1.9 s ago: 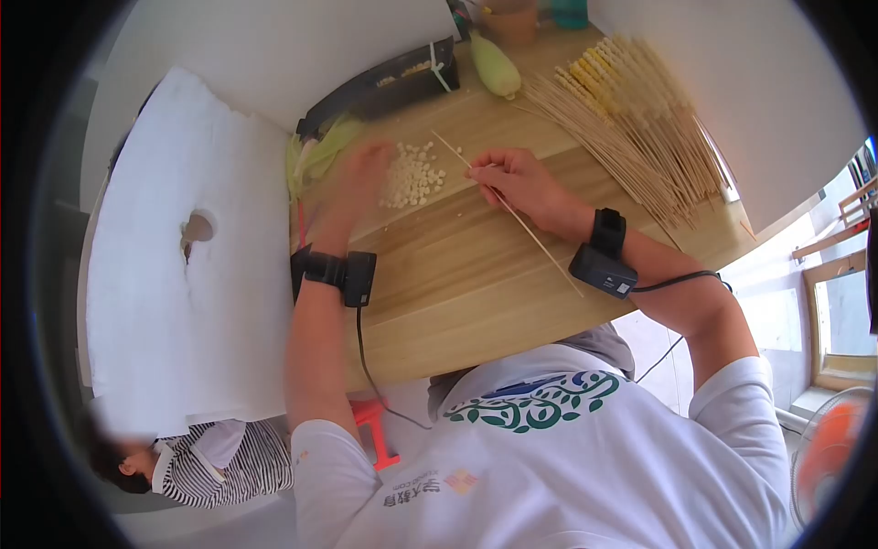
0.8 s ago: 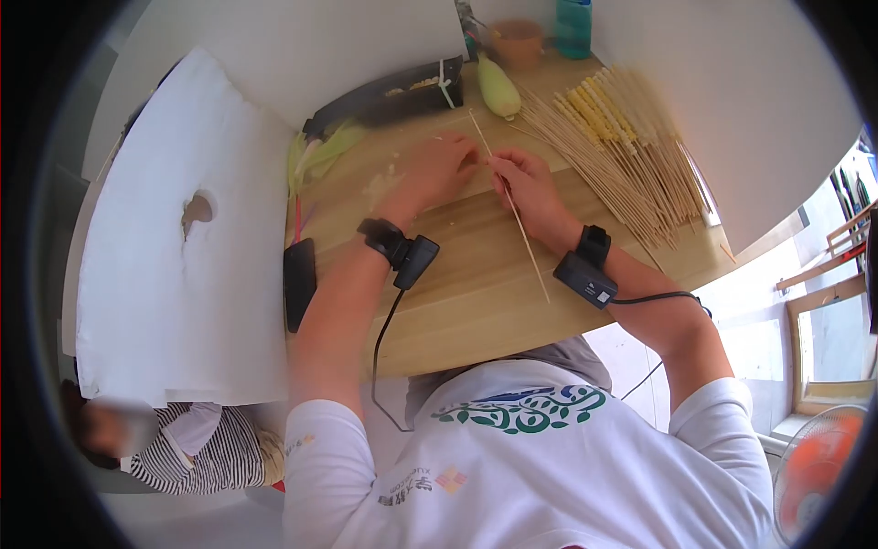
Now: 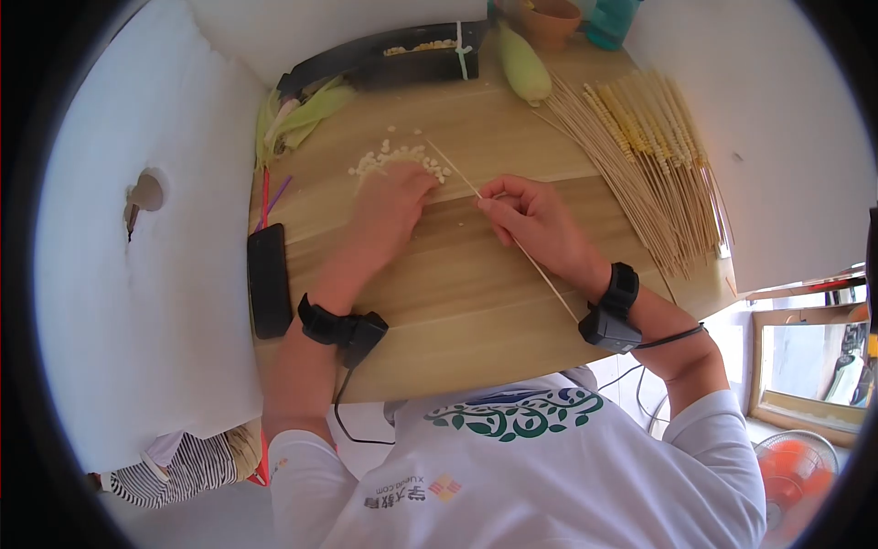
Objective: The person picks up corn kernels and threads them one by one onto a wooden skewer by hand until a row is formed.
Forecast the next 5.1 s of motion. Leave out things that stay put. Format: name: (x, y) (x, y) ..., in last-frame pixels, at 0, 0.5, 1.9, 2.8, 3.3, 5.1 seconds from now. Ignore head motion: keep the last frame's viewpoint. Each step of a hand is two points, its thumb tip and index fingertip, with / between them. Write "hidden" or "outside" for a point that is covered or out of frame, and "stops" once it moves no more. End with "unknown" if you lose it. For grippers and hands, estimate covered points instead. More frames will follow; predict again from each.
wooden skewer: (502, 224) (481, 234) (475, 245) stops
left hand: (426, 203)/(434, 186) (356, 199)/(354, 189) (367, 191)/(383, 180) (365, 195)/(378, 174) (362, 196)/(375, 175) (378, 194)/(376, 163)
right hand: (484, 205)/(484, 210) (474, 232)/(478, 238) (466, 241)/(468, 250) (464, 247)/(462, 246) stops

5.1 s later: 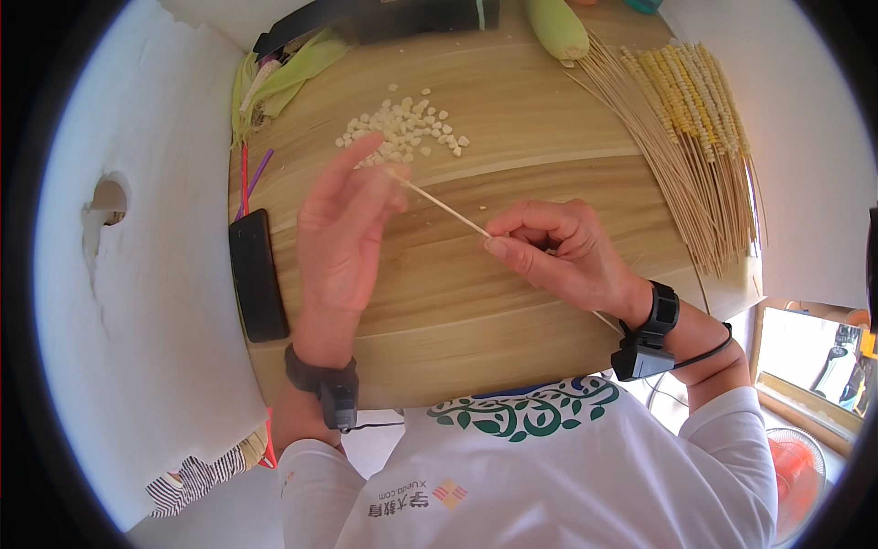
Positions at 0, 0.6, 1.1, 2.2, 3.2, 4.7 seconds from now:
pale corn kernel: (388, 170) (420, 170) (413, 183) (391, 197) (372, 164) (370, 163)
left hand: (381, 181)/(376, 138) (387, 181)/(410, 161) (393, 185)/(416, 176) (390, 207)/(395, 191) (364, 183)/(369, 154) (355, 181)/(359, 154)

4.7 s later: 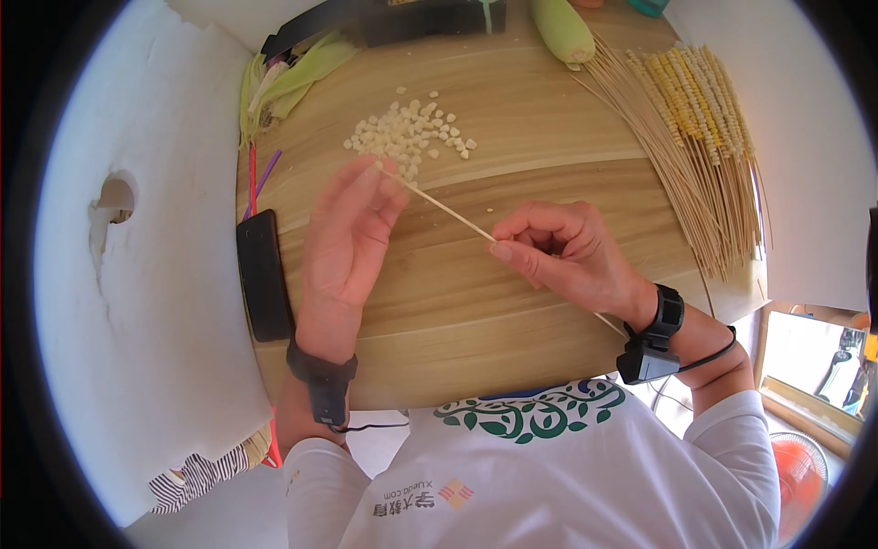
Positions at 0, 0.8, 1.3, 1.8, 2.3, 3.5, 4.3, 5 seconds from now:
wooden skewer: (503, 247) (501, 251) (500, 251) (500, 250) (500, 250) (437, 223) (409, 212) (458, 206)
pale corn kernel: (379, 165) (365, 172) (367, 174) (370, 177) (378, 178) (343, 162) (317, 155) (464, 211)
left hand: (364, 182)/(368, 156) (354, 184)/(360, 166) (350, 180)/(359, 162) (353, 186)/(361, 166) (363, 187)/(372, 169) (335, 170)/(346, 153) (300, 165)/(319, 145) (449, 213)/(465, 201)

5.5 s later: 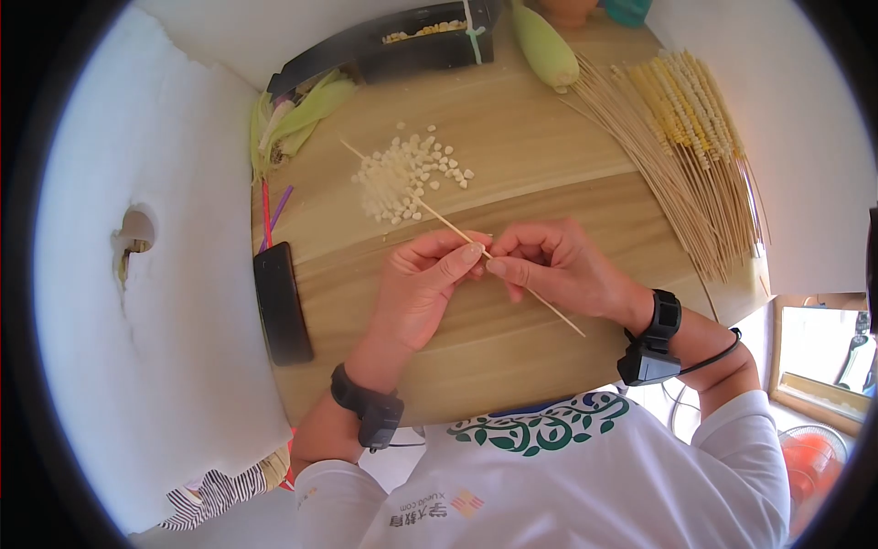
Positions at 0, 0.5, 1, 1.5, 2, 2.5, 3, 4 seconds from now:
wooden skewer: (461, 235) (484, 233) (480, 236) (459, 249) (457, 249) (460, 251) (463, 253) (479, 227)
pale corn kernel: hidden hidden hidden (334, 188) (330, 187) (328, 188) (330, 186) (484, 232)
left hand: (467, 248)/(480, 236) (379, 221)/(375, 207) (372, 229)/(372, 217) (328, 201)/(325, 185) (324, 200)/(320, 186) (323, 199)/(319, 188) (328, 200)/(321, 190) (463, 254)/(470, 227)

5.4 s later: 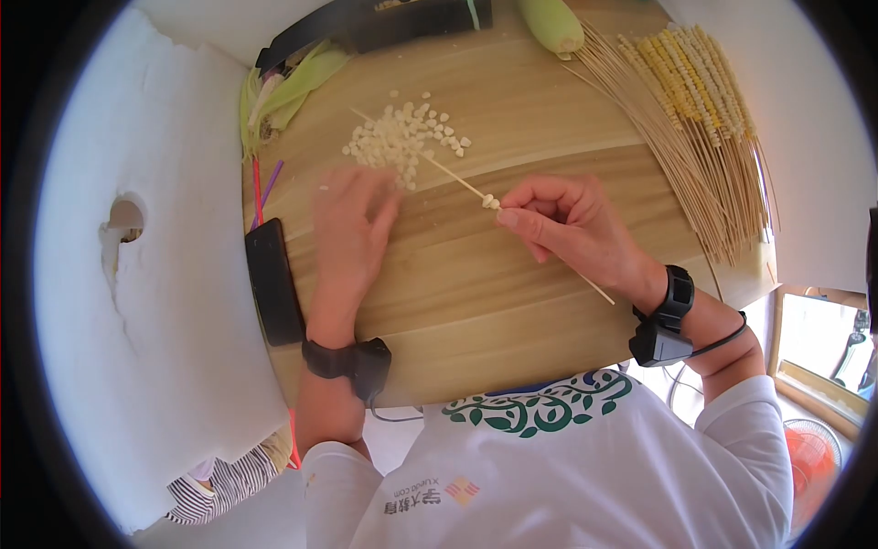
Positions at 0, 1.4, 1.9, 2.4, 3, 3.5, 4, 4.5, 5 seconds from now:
wooden skewer: (484, 198) (459, 224) stops
pale corn kernel: (494, 205) (483, 236) stops
pale corn kernel: (488, 200) (477, 233) (477, 233) (476, 234) (475, 235) (475, 236) (479, 230) stops
left hand: (390, 193)/(387, 182) (314, 171)/(317, 155) (312, 174)/(314, 158) (315, 175)/(316, 160) (312, 174)/(310, 159) (318, 174)/(312, 160) (304, 168)/(310, 158) (310, 171)/(318, 165) (312, 173)/(323, 162)
right hand: (509, 217)/(507, 228) (498, 247)/(500, 253) (497, 246)/(499, 252) unknown

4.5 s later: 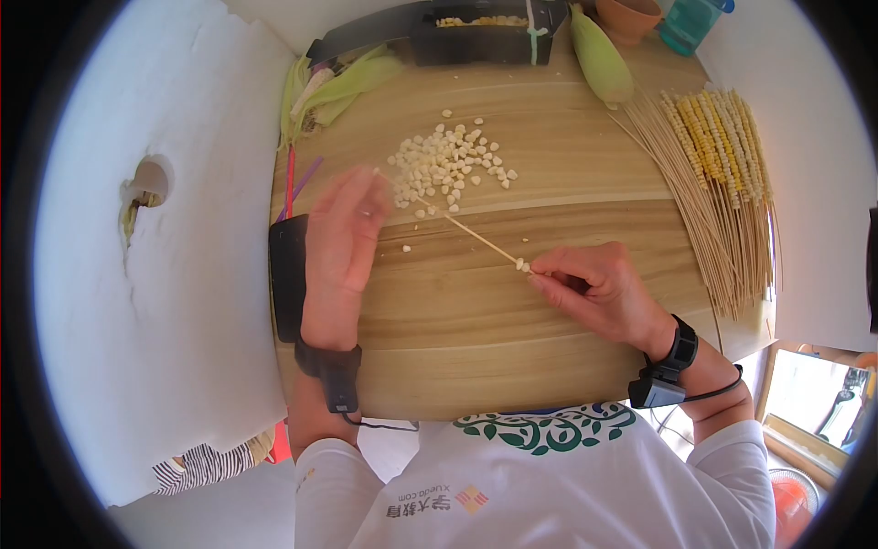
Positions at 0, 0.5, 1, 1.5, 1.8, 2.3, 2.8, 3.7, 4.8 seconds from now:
wooden skewer: (505, 254) (505, 252) (509, 249) (513, 253) (516, 246) (524, 234) (520, 237) (499, 256) (501, 256)
pale corn kernel: (525, 268) (527, 267) (527, 262) (529, 265) (531, 258) (536, 245) (533, 247) (521, 272) (523, 271)
pale corn kernel: (520, 264) (522, 263) (521, 257) (524, 261) (526, 255) (531, 241) (528, 244) (515, 268) (517, 267)
pale corn kernel: (376, 170) (376, 170) (477, 226) (514, 256) (521, 251) (526, 237) (523, 239) (510, 264) (511, 263)
left hand: (360, 176)/(368, 171) (363, 178)/(375, 169) (460, 229)/(470, 218) (502, 260)/(509, 246) (482, 239)/(487, 219) (405, 218)/(406, 204) (412, 219)/(408, 212) (363, 181)/(360, 162) (366, 185)/(363, 166)
right hand: (544, 281)/(543, 275) (545, 280)/(544, 276) (545, 275)/(541, 279) (545, 276)/(538, 288) (543, 275)/(537, 283) (547, 261)/(545, 268) (544, 263)/(543, 270) (534, 286)/(532, 289) (536, 285)/(535, 288)

